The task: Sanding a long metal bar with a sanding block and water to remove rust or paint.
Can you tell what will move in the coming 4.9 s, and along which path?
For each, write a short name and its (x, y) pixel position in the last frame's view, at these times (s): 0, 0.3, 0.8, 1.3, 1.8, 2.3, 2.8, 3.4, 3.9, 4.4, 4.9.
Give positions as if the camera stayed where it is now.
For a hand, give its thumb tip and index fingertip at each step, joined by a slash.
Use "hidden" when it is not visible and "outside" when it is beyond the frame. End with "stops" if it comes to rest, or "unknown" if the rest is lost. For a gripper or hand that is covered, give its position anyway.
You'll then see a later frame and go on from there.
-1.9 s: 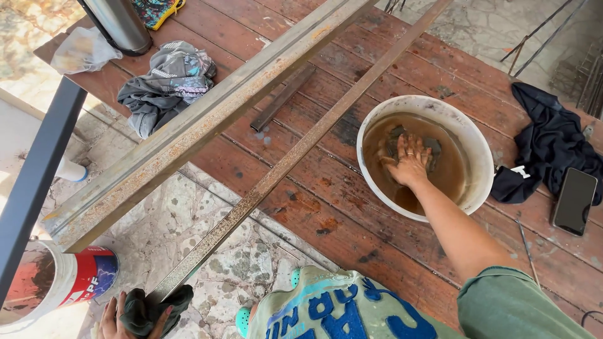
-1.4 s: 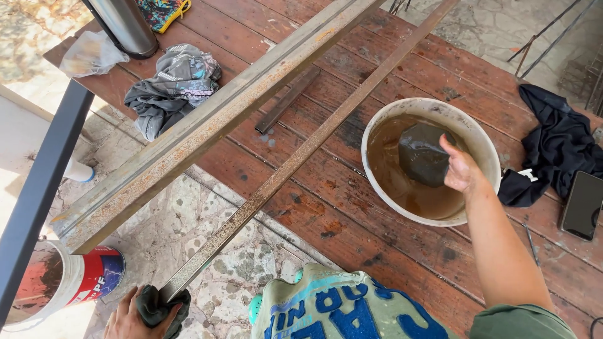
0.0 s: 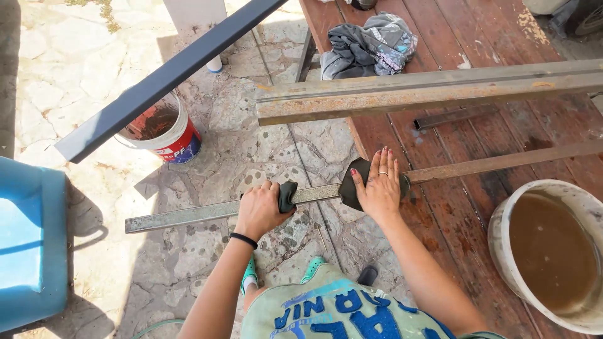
dark sandpaper sheet: (363, 184) (333, 193) (345, 188) (358, 180) (344, 181) (325, 197) (357, 189) (335, 196) (352, 191) (351, 190) (332, 196)
small dark green rag: (285, 197) (283, 204) (276, 213) (274, 211) stops
long thin rusty metal bar: (429, 174) (406, 177) (416, 175) (423, 174) (419, 175) (416, 175) (423, 176) (417, 176) (422, 175) (422, 176) (416, 175)
left hand: (292, 213)/(275, 196) (284, 223)/(272, 196) (266, 230)/(266, 195) (267, 228)/(264, 192) (266, 225)/(263, 193) stops
right hand: (351, 172)/(377, 154) (317, 182)/(343, 163) (335, 174)/(363, 164) (352, 166)/(380, 155) (330, 167)/(360, 158) (287, 189)/(303, 164) (340, 179)/(361, 162) (298, 189)/(317, 164) (315, 185)/(340, 161) (322, 203)/(353, 176) (284, 227)/(318, 180)

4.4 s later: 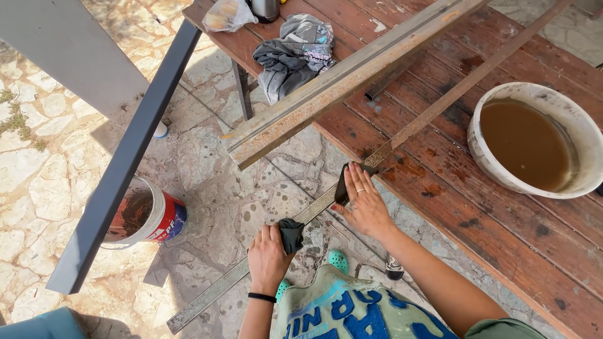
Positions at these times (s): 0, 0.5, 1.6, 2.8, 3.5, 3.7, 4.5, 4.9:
dark sandpaper sheet: (350, 182) (338, 195) (350, 201) (374, 167) (368, 171) (396, 137) (363, 171) (367, 162)
long thin rusty metal bar: (399, 138) (394, 139) (398, 137) (408, 130) (409, 130) (421, 119) (412, 124) (412, 124)
right hand: (332, 206)/(345, 169) (311, 244)/(318, 188) (323, 252)/(323, 194) (346, 200)/(363, 151) (331, 211)/(342, 158) (355, 158)/(376, 123) (342, 195)/(364, 154) (348, 182)/(369, 146)

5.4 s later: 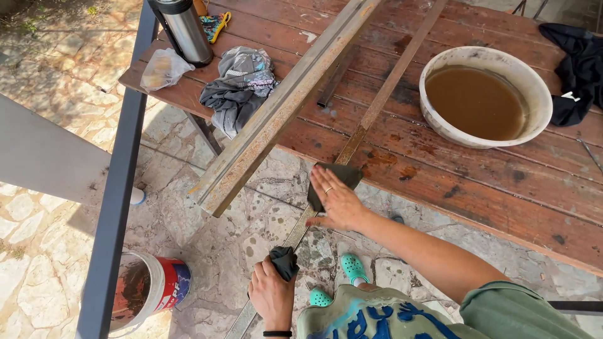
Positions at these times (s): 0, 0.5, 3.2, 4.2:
dark sandpaper sheet: (333, 183) (315, 233) (327, 209) (305, 230)
small dark green rag: (284, 262) (285, 263) (277, 278) (284, 266)
long thin rusty metal bar: (367, 121) (367, 125) (352, 148) (366, 127)
left hand: (297, 272)/(267, 259) (298, 274)/(268, 260) (470, 318)/(499, 234) (293, 283)/(268, 277)
right hand: (303, 225)/(310, 174) (312, 284)/(296, 229) (323, 258)/(308, 208) (296, 280)/(287, 223)

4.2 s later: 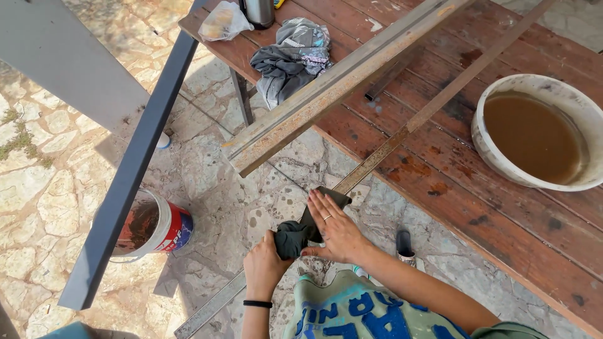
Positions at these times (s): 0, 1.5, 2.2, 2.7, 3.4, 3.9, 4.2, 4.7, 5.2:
dark sandpaper sheet: (322, 210) (343, 197) (349, 192) (367, 168) (352, 176) (329, 207) (370, 156) (338, 194) (334, 208)
left hand: (294, 258)/(273, 245) (299, 257)/(276, 219) (293, 247)/(275, 236) (292, 249)/(275, 236) (290, 245)/(272, 234) (292, 249)/(275, 236) (298, 244)/(275, 235) (298, 247)/(274, 237) (293, 248)/(274, 235)
right hand: (300, 254)/(306, 198) (335, 253)/(330, 195) (327, 240)/(324, 185) (352, 214)/(359, 160) (316, 218)/(328, 162) (310, 263)/(310, 202) (336, 183)/(358, 140) (302, 232)/(312, 180) (313, 253)/(311, 200)

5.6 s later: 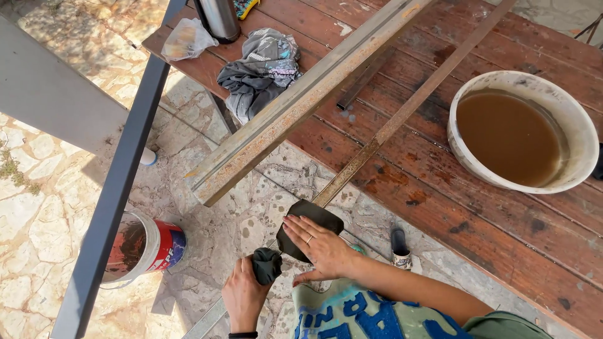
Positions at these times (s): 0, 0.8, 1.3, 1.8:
dark sandpaper sheet: (310, 229) (335, 188) (308, 229) (298, 231)
right hand: (292, 285)/(283, 226) (297, 236)/(306, 181) (284, 297)/(277, 230) (281, 291)/(277, 231)

